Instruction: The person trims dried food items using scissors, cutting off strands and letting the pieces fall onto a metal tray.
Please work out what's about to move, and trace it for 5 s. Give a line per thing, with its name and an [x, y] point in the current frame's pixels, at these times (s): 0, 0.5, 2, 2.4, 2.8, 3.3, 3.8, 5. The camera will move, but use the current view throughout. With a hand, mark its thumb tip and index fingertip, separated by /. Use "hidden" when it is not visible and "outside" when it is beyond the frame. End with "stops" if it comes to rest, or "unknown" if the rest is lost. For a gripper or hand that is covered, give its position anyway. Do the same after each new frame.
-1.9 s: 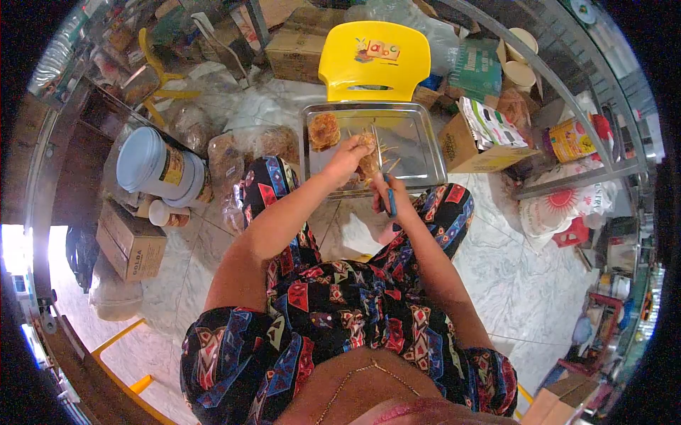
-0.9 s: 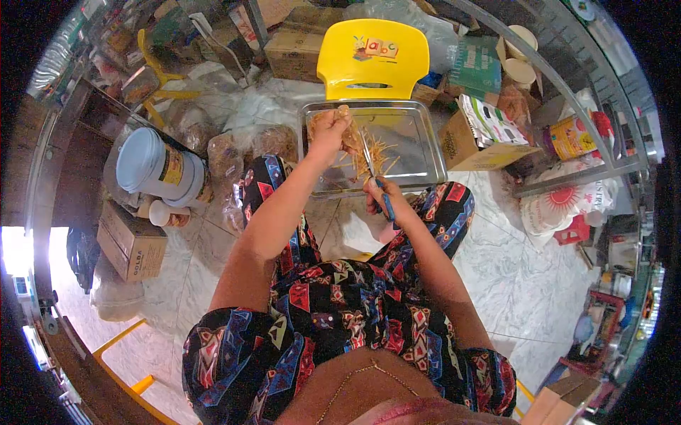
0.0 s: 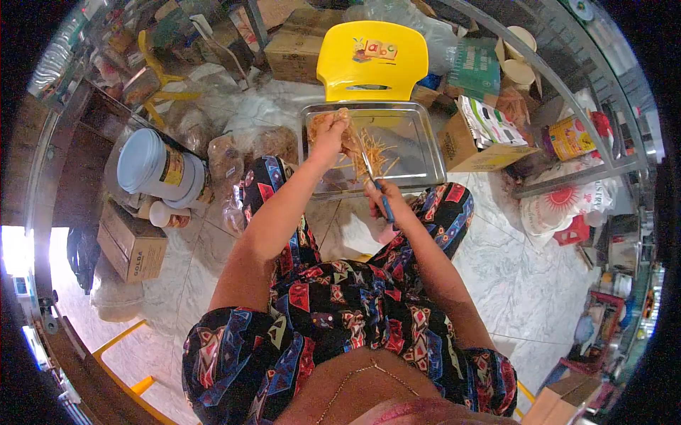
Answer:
flat orange-brown dried food piece: [348, 131] [353, 139] [369, 156] [367, 153] [346, 130] [349, 132] [357, 141] [362, 147]
left hand: [346, 119]/[346, 115] [352, 126]/[353, 124] [371, 149]/[375, 151] [366, 141]/[371, 141] [343, 119]/[346, 117] [348, 122]/[350, 119] [355, 130]/[355, 125] [360, 137]/[363, 139]
right hand: [365, 184]/[372, 196] [369, 180]/[370, 193] [377, 171]/[374, 186] [377, 172]/[375, 185] [367, 183]/[366, 193] [366, 183]/[372, 194] [369, 180]/[368, 192] [373, 179]/[374, 191]

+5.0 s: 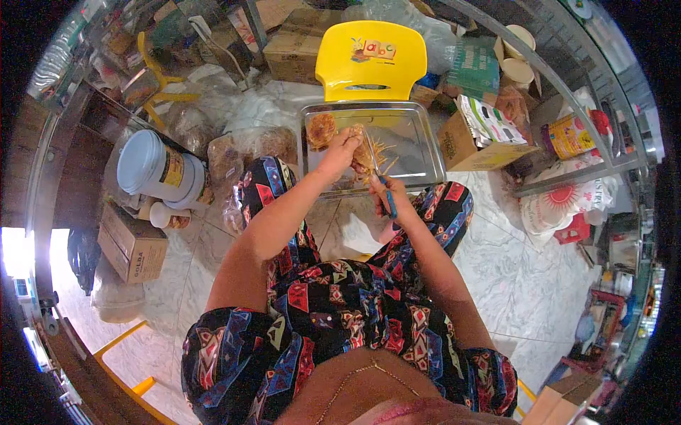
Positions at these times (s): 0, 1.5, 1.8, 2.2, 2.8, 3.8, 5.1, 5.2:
flat orange-brown dried food piece: [361, 147] [352, 137] [346, 130] [349, 133] [355, 142] [363, 148] [369, 157] [365, 152]
left hand: [359, 137]/[361, 138] [347, 121]/[352, 122] [343, 119]/[346, 116] [346, 122]/[349, 119] [354, 132]/[356, 131] [362, 136]/[365, 139] [370, 148]/[375, 149] [364, 139]/[368, 139]

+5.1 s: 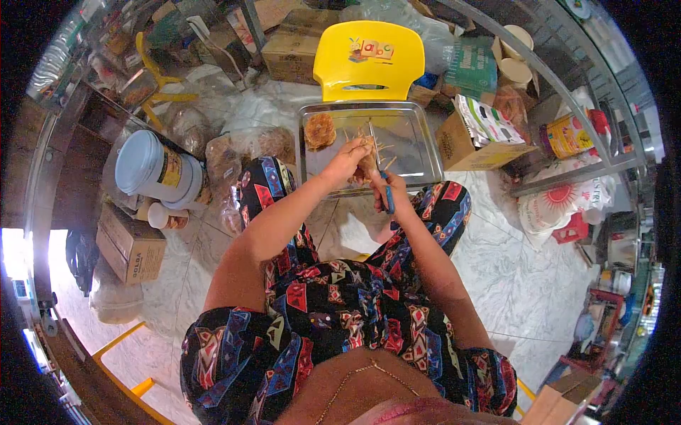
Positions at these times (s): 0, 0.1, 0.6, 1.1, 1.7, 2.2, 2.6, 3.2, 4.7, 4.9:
flat orange-brown dried food piece: [367, 157] [363, 152] [343, 130] [346, 134] [344, 131] [354, 142] [357, 145] [356, 145] [348, 136] [345, 131]
left hand: [368, 148]/[373, 149] [362, 139]/[366, 139] [341, 118]/[345, 119] [343, 121]/[347, 120] [340, 120]/[345, 120] [352, 130]/[353, 129] [351, 131]/[353, 132] [354, 133]/[356, 136] [344, 122]/[347, 122] [341, 118]/[345, 118]
right hand: [373, 170]/[373, 185] [373, 170]/[372, 184] [366, 182]/[363, 192] stops

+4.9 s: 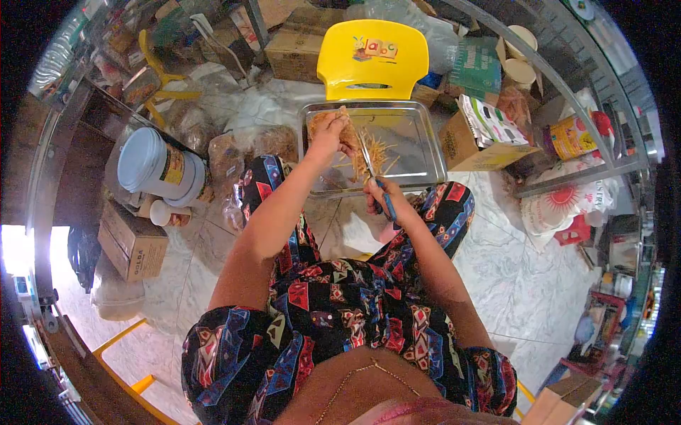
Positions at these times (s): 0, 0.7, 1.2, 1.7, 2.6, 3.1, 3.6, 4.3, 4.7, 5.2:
flat orange-brown dried food piece: [348, 130] [351, 134] [351, 134] [350, 132] [355, 137] [358, 141] [366, 151] [371, 156] [361, 145] [347, 130]
left hand: [344, 117]/[348, 116] [346, 120]/[350, 119] [347, 121]/[350, 123] [347, 121]/[349, 122] [352, 127]/[355, 129] [356, 129]/[359, 133] [365, 142]/[368, 145] [372, 149]/[377, 155] [360, 131]/[363, 134] [345, 118]/[349, 119]

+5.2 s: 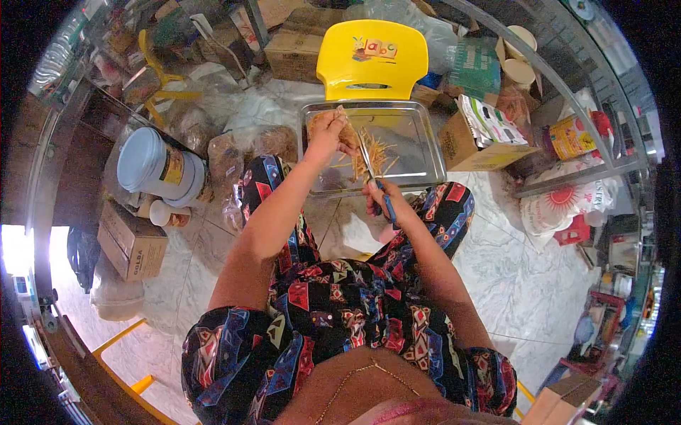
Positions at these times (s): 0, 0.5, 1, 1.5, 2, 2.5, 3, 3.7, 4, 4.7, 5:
flat orange-brown dried food piece: [347, 130] [351, 135] [346, 132] [360, 143] [363, 149] [367, 152] [368, 152] [369, 156] [370, 155] [349, 131] [349, 130]
left hand: [344, 118]/[348, 119] [349, 123]/[352, 124] [345, 121]/[347, 123] [359, 134]/[362, 135] [361, 138]/[364, 143] [365, 142]/[368, 147] [366, 142]/[368, 148] [368, 146]/[369, 151] [370, 149]/[372, 154] [346, 120]/[351, 122] [344, 119]/[349, 120]

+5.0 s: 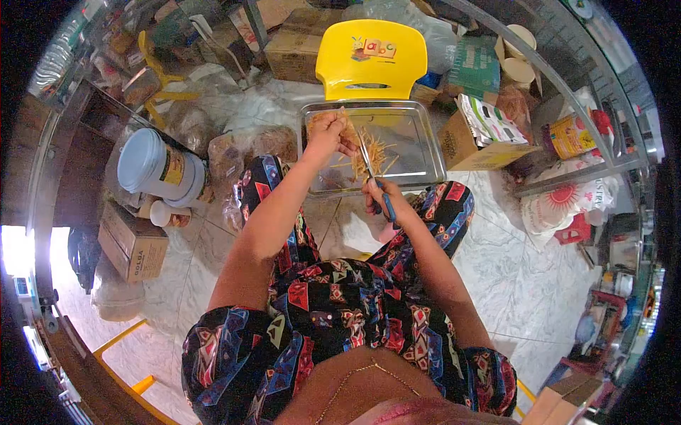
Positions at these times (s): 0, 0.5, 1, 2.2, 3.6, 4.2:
flat orange-brown dried food piece: [348, 130] [353, 134] [355, 138] [357, 141] [368, 153] [370, 156]
left hand: [343, 119]/[348, 120] [349, 124]/[352, 126] [352, 128]/[356, 131] [354, 129]/[359, 133] [366, 145]/[370, 149] [369, 148]/[373, 154]

